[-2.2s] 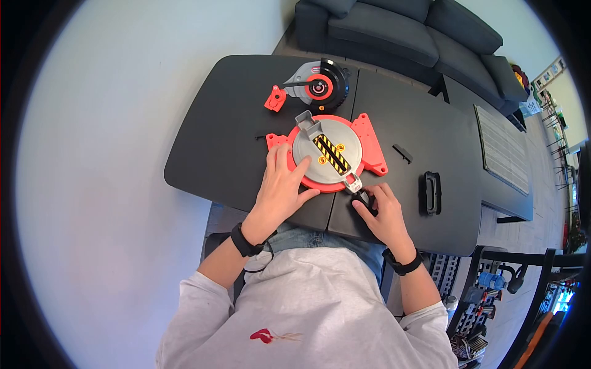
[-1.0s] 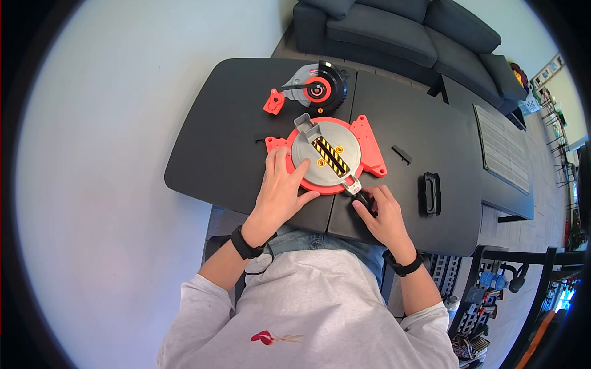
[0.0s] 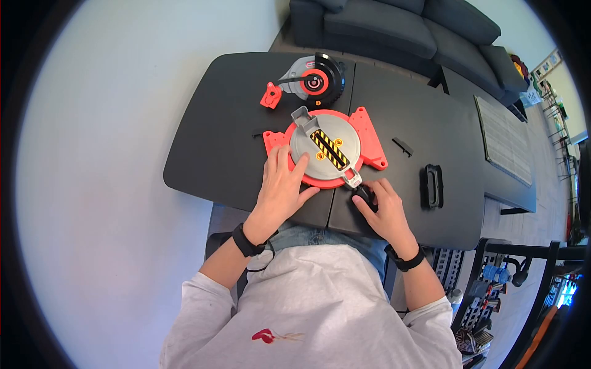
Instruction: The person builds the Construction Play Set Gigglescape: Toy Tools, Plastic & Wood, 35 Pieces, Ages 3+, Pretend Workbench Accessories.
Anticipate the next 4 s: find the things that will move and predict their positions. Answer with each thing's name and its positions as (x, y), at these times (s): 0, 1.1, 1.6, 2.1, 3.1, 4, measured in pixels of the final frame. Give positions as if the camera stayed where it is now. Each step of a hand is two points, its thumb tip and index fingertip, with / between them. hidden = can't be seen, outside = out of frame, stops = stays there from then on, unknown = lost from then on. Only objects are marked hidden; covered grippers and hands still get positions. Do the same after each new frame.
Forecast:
right hand: (356, 199)/(364, 186) (360, 193)/(364, 184) (358, 195)/(365, 178) (356, 196)/(370, 169) (358, 196)/(366, 175) (359, 194)/(372, 171)

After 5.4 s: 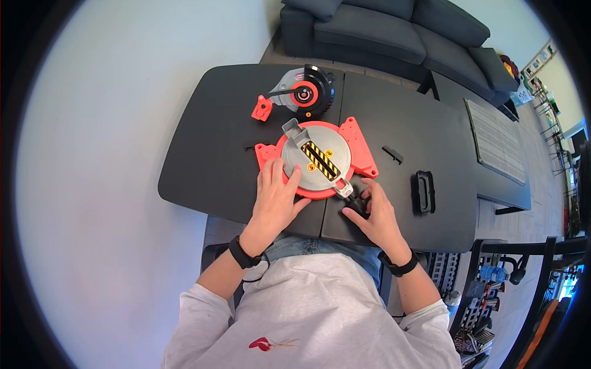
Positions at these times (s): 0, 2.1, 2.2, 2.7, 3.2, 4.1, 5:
right hand: (350, 204)/(363, 179) (348, 206)/(360, 189) (350, 205)/(361, 189) (346, 209)/(361, 188) (350, 202)/(360, 192) (348, 206)/(358, 199) (346, 208)/(358, 201)

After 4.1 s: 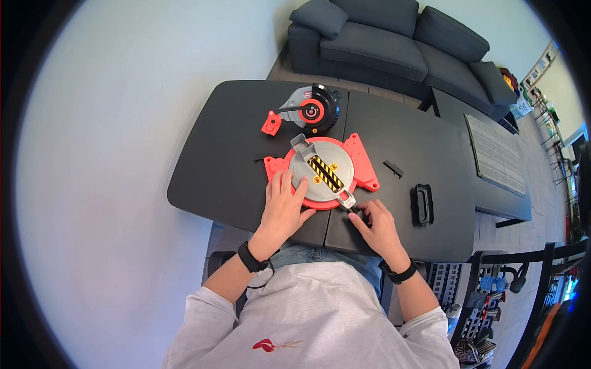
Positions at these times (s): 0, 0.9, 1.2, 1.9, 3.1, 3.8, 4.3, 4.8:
right hand: (350, 216)/(360, 210) (349, 218)/(360, 211) (349, 218)/(359, 211) (349, 218)/(360, 211) (349, 221)/(360, 207) (357, 217)/(362, 210) (358, 221)/(361, 210) (369, 223)/(373, 210)

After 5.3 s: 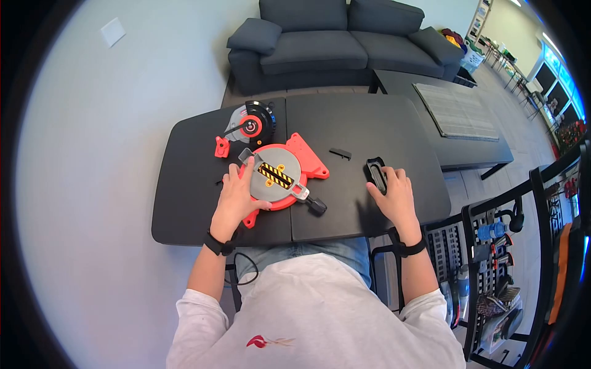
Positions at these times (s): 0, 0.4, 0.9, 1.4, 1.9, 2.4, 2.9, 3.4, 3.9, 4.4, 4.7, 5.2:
black loop handle: (377, 175) (375, 175) (357, 173) (355, 180) (360, 181) stops
left hand: (267, 208)/(249, 158) (267, 209)/(249, 159) (267, 209)/(248, 160) (267, 209)/(248, 160) (257, 204)/(245, 161) (212, 184)/(210, 170) (218, 179)/(217, 170) (231, 197)/(222, 173) (235, 199)/(225, 173) (225, 182)/(234, 171) (234, 168)/(245, 163) (242, 160)/(255, 154)
right hand: (370, 186)/(383, 170) (370, 190)/(380, 171) (355, 185)/(362, 165) (353, 192)/(359, 174) (357, 195)/(363, 174) (353, 192)/(361, 165) (341, 181)/(345, 168) (325, 202)/(326, 189) (321, 214)/(323, 198) (320, 217)/(321, 200) stops

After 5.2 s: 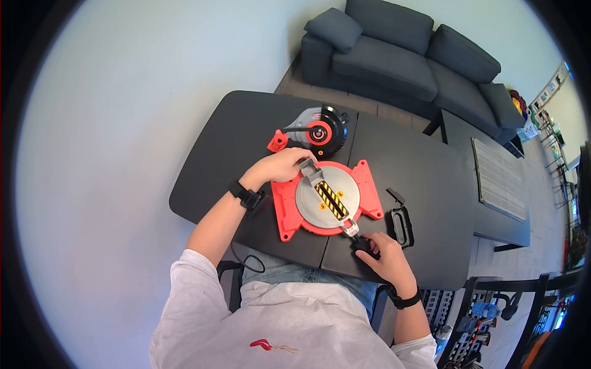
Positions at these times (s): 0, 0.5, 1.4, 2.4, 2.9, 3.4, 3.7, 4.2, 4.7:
black screw knob: (362, 245) (361, 242) (363, 243) (369, 242) (369, 241) (369, 242) (370, 243) (367, 238) (371, 233)
thin black fence piece: (270, 191) (270, 191) (267, 172) (295, 163) (293, 175) (300, 180) (299, 182) (295, 182) (298, 196)
left hand: (298, 167)/(314, 165) (270, 150)/(280, 143) (261, 177)/(267, 166) (290, 167)/(290, 159) (284, 180)/(286, 173) (289, 182)/(292, 177) (289, 184)/(292, 178) (282, 190)/(277, 176) (282, 212)/(280, 196)
right hand: (358, 254)/(365, 238) (349, 246)/(360, 233) (355, 252)/(363, 228) (361, 244)/(369, 228) (360, 244)/(367, 229) (360, 244)/(367, 230) (359, 246)/(366, 232) (362, 242)/(366, 230) (367, 234)/(369, 221)

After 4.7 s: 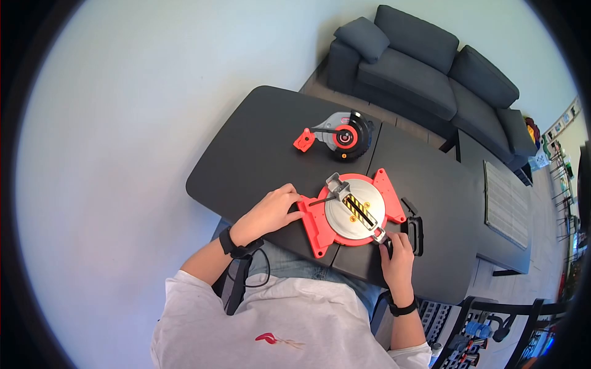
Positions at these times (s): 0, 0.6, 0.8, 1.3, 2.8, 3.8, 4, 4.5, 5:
red toy saw base with grey turntable: (354, 209) (336, 210) (334, 208) (340, 208) (345, 208) stops
black screw knob: (388, 245) (380, 253) (390, 257) (402, 255) (398, 247) stops
toy circular saw head: (344, 136) (344, 136) (344, 136) (344, 136) (344, 136) (301, 113) (309, 122) (345, 135) (358, 141)
thin black fence piece: (321, 201) (308, 189) (304, 185) (311, 186) (318, 187) stops
left hand: (303, 216)/(302, 199) (286, 198)/(291, 181) (283, 193)/(288, 176) (294, 194)/(296, 175) (302, 151)/(302, 148) (293, 98)/(293, 96) (300, 110)/(301, 106) (338, 123)/(337, 119) (333, 137)/(332, 115)
right hand: (383, 246)/(387, 234) (371, 260)/(371, 247) (379, 263)/(380, 250) (391, 258)/(395, 246) (389, 253)/(388, 237) (390, 254)/(390, 237) (389, 253)/(390, 236) (395, 253)/(402, 238) (429, 234)/(432, 228)

